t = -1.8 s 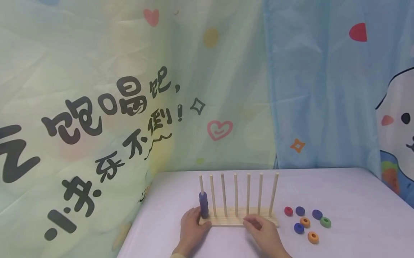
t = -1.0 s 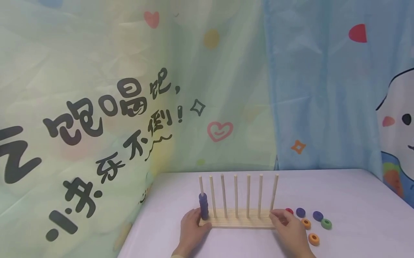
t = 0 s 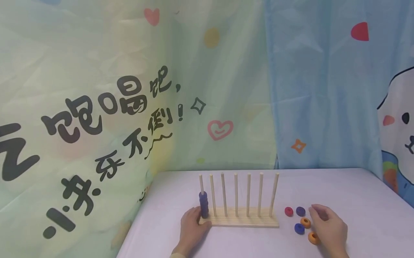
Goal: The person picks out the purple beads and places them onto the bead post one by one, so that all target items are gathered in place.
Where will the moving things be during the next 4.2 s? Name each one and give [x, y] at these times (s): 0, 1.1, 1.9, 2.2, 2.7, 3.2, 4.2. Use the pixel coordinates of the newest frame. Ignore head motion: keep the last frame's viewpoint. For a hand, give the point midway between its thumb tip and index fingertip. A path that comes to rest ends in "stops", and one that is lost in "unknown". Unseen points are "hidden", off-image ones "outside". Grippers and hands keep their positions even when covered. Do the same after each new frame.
purple bead: [318, 216] [318, 216] [319, 215] [319, 214] [310, 210] [297, 211] [259, 223]
right hand: [316, 204] [323, 207] [320, 212] [320, 210] [312, 206] [295, 207] [260, 219]

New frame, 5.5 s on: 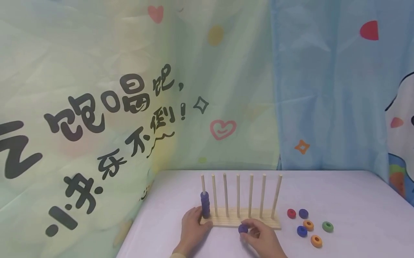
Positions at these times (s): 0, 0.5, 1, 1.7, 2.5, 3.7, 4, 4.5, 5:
purple bead: [243, 229] [235, 222] [227, 214] [218, 199] [209, 182] [203, 174] [203, 175] [204, 191] [204, 191]
right hand: [245, 225] [237, 219] [230, 211] [221, 197] [213, 180] [206, 173] [206, 174] [210, 175] [222, 185]

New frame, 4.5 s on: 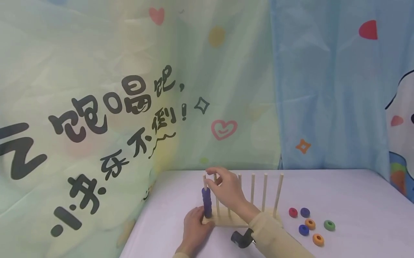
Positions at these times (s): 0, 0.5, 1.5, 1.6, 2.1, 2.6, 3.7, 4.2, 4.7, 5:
right hand: [211, 175] [224, 185] [248, 211] [250, 212] [263, 211] [279, 206] [300, 202] [306, 205] [309, 206] [308, 208]

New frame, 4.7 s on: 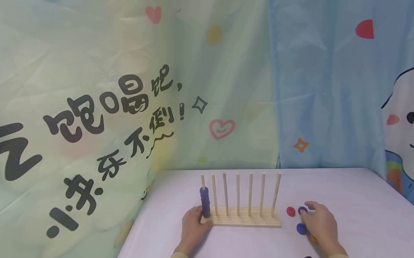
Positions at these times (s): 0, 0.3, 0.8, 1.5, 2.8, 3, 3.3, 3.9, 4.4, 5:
purple bead: [303, 211] [303, 210] [304, 210] [306, 209] [294, 206] [291, 208] [285, 212] [261, 222] [244, 222] [224, 214]
right hand: [306, 205] [305, 207] [305, 209] [307, 207] [295, 202] [291, 204] [285, 208] [263, 218] [246, 217] [228, 210]

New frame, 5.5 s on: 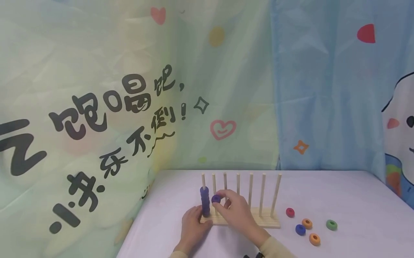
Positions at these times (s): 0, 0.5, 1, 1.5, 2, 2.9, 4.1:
purple bead: [216, 199] [210, 190] [210, 180] [205, 173] [204, 171] [204, 185] [204, 185]
right hand: [220, 197] [214, 188] [214, 178] [210, 172] [208, 170] [207, 172] [236, 211]

